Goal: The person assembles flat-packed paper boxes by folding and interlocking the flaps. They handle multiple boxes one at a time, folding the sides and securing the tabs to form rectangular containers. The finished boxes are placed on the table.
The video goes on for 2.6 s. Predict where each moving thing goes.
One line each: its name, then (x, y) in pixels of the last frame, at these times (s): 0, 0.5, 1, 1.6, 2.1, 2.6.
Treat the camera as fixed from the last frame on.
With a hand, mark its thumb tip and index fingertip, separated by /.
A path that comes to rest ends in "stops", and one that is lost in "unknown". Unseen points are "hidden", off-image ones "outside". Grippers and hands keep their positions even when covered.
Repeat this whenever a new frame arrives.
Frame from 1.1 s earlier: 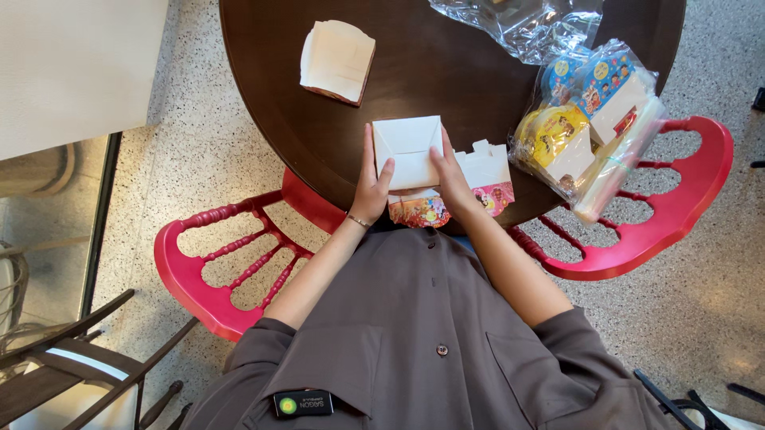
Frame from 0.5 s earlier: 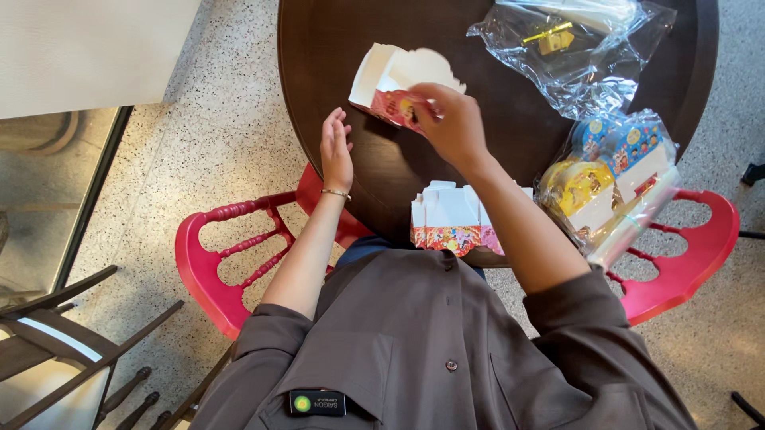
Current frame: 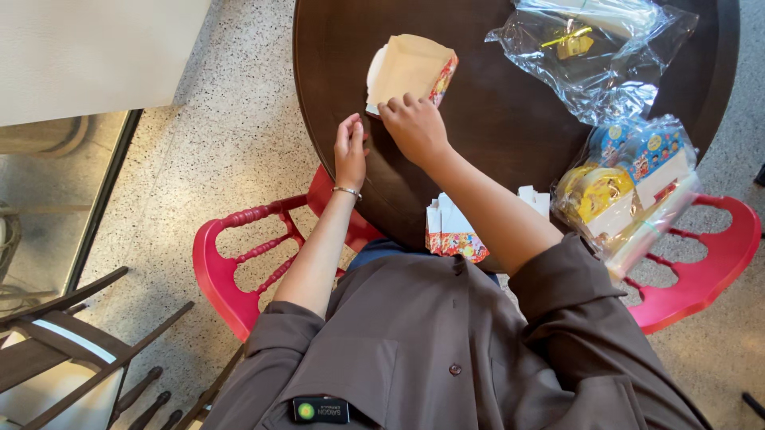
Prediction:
folded pink printed paper box: (414, 72) (419, 88) (463, 97) stops
assembled paper box with white interior: (377, 81) (383, 104) (460, 123) stops
flat pink printed box blank: (460, 229) (460, 229) (460, 229) (440, 207) (436, 204) (435, 197)
left hand: (358, 119)/(359, 110) (368, 111)/(384, 116) (470, 268)/(480, 211) (436, 268)/(458, 209) (429, 253)/(444, 209) (438, 210)/(430, 203)
right hand: (392, 119)/(385, 106) (483, 173)/(489, 151) (498, 271)/(543, 235) (464, 270)/(508, 235) (460, 273)/(503, 243) (486, 252)/(516, 232)

